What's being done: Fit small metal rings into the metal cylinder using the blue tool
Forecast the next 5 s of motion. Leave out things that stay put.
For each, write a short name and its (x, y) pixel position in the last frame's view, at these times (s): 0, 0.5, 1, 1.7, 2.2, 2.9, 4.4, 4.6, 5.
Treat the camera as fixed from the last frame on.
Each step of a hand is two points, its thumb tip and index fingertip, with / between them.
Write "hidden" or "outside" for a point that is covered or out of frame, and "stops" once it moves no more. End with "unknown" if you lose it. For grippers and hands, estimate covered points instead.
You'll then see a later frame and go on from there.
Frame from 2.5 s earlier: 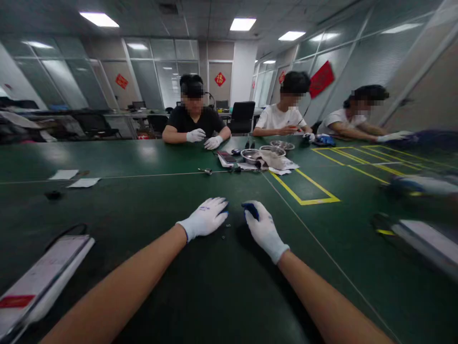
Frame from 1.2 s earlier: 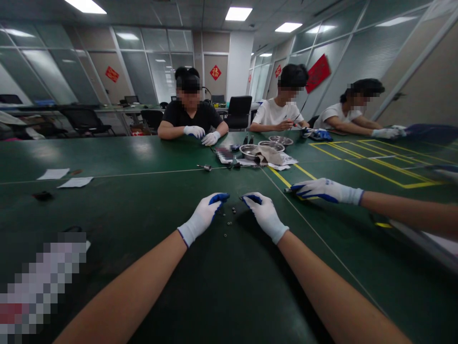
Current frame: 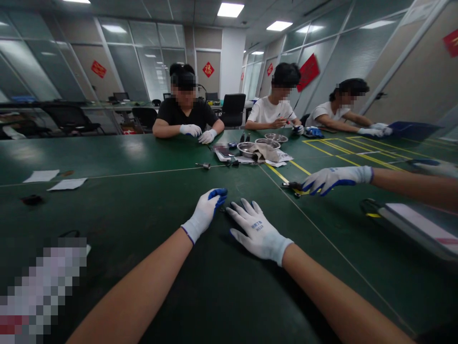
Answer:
dark metal cylinder with shaft: (294, 185) (294, 185) (294, 185) (293, 183) (293, 180) (229, 191) (248, 171) (251, 169) (254, 168)
left hand: (224, 196)/(225, 190) (223, 195)/(224, 190) (224, 195)/(225, 191) (223, 214)/(226, 205) (223, 212)/(226, 199) (211, 186)/(212, 199) (211, 178)/(197, 166) (219, 172)/(207, 164) (230, 176)/(228, 170)
right hand: (230, 231)/(227, 209) (239, 228)/(236, 208) (298, 212)/(298, 201) unknown

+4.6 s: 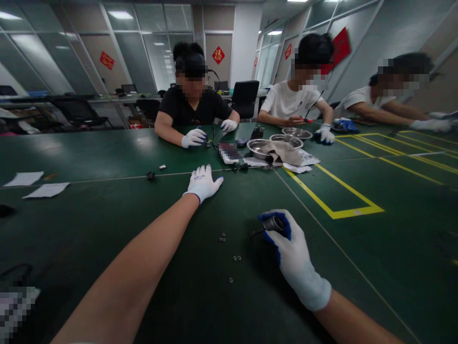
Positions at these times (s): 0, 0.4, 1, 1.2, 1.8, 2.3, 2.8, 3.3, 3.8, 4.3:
dark metal cylinder with shaft: (271, 224) (273, 220) (264, 215) (242, 215) (198, 204) (201, 204) stops
left hand: (222, 177)/(209, 165) (236, 183)/(234, 174) (223, 203)/(237, 204) (228, 219)/(227, 199) (200, 198)/(201, 194) (203, 198)/(205, 196) (205, 198)/(207, 197) stops
right hand: (266, 229)/(263, 219) (266, 224)/(265, 212) (255, 217)/(259, 200) (236, 222)/(243, 198) (223, 220)/(223, 219) (340, 201)/(345, 201) (233, 251)/(233, 218) (247, 244)/(246, 217) (240, 235)/(243, 207) (310, 214)/(319, 200)

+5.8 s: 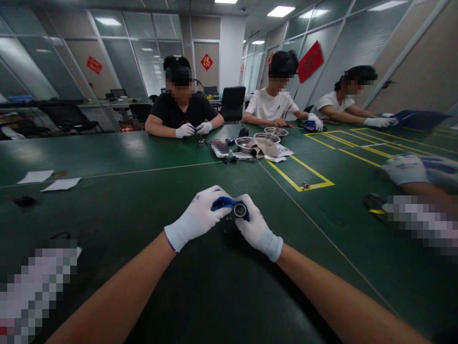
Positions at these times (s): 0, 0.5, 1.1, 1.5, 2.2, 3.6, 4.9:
left hand: (228, 207)/(232, 204) (238, 213)/(238, 215) (236, 210)/(234, 208) (236, 208)/(234, 207) (236, 207)/(233, 210) (237, 213)/(239, 213) (238, 212)/(235, 211)
right hand: (234, 215)/(234, 210) (232, 217)/(232, 214) (234, 215)/(230, 206) (232, 215)/(230, 203) (233, 217)/(230, 202) (233, 216)/(234, 214) (232, 216)/(232, 214)

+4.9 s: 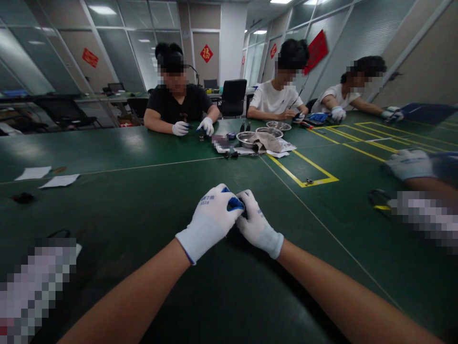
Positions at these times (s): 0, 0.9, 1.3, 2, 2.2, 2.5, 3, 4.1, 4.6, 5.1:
dark metal cylinder with shaft: (241, 206) (250, 198) (244, 205) (242, 212) (241, 212) (242, 211) (244, 206) (246, 205) (246, 206) (245, 211)
left hand: (240, 208)/(237, 207) (230, 189)/(231, 183) (240, 208)/(242, 201) (238, 214)/(240, 215) (238, 214)/(239, 214) (240, 213)/(239, 214) (241, 207)/(238, 213) (241, 208)/(244, 212) (240, 208)/(243, 209) (239, 218)/(244, 213)
right hand: (234, 212)/(234, 210) (244, 203)/(243, 197) (238, 210)/(239, 208) (233, 214)/(235, 215) (232, 215)/(234, 215) (233, 213)/(236, 214) (237, 211)/(238, 211) (237, 210)/(238, 208) (237, 212)/(238, 207) (232, 213)/(236, 212)

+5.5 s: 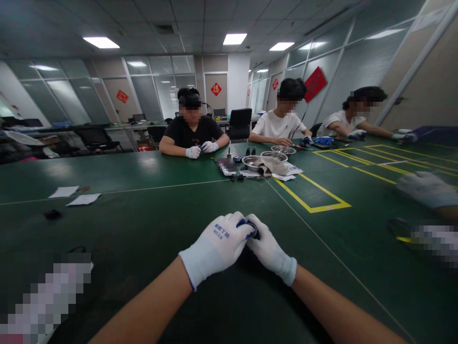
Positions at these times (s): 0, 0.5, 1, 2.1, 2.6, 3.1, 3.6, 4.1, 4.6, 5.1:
dark metal cylinder with shaft: (252, 230) (249, 236) (247, 238) (249, 234) (250, 233) (253, 235) (251, 236) (254, 228) (203, 185) (202, 177)
dark metal cylinder with shaft: hidden hidden hidden hidden (298, 203) (298, 203) (298, 203) (298, 203) (294, 203) (309, 201)
left hand: (245, 240)/(251, 235) (243, 243)/(246, 237) (243, 246)/(246, 237) (247, 235)/(248, 226) (244, 230)/(246, 225) (247, 237)/(253, 237) (247, 237)/(248, 239) (252, 236)/(250, 218) (207, 188)/(202, 181) (201, 183)/(197, 173)
right hand: (242, 236)/(243, 234) (237, 238)/(239, 239) (237, 242)/(239, 242) (242, 240)/(245, 239) (244, 241)/(246, 238) (240, 240)/(241, 237) (239, 239)/(242, 239) (239, 232)/(249, 205) (286, 202)/(289, 196) (296, 196)/(307, 202)

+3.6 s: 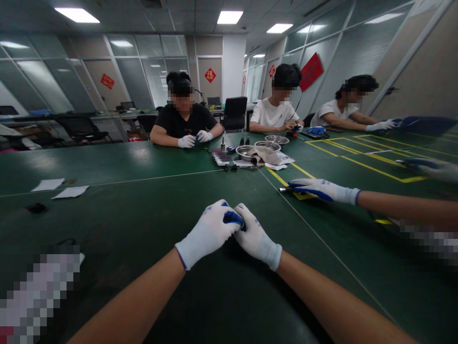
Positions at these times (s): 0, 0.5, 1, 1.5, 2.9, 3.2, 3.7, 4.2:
dark metal cylinder with shaft: (240, 222) (242, 214) (195, 175) (194, 167) (189, 170) stops
dark metal cylinder with shaft: (288, 190) (288, 190) (285, 191) (299, 189) (235, 208) (248, 201) (251, 205) (247, 201)
left hand: (239, 224)/(239, 226) (243, 223)/(241, 206) (199, 179)/(194, 171) (194, 173)/(190, 164) (224, 203)/(223, 202) (204, 193)/(205, 192) (214, 193)/(213, 188) (218, 204)/(221, 200)
right hand: (230, 227)/(233, 226) (231, 219)/(241, 193) (276, 190)/(280, 184) (287, 185)/(297, 191) (222, 207)/(229, 208) (242, 195)/(246, 202) (242, 198)/(248, 200) (235, 201)/(246, 193)

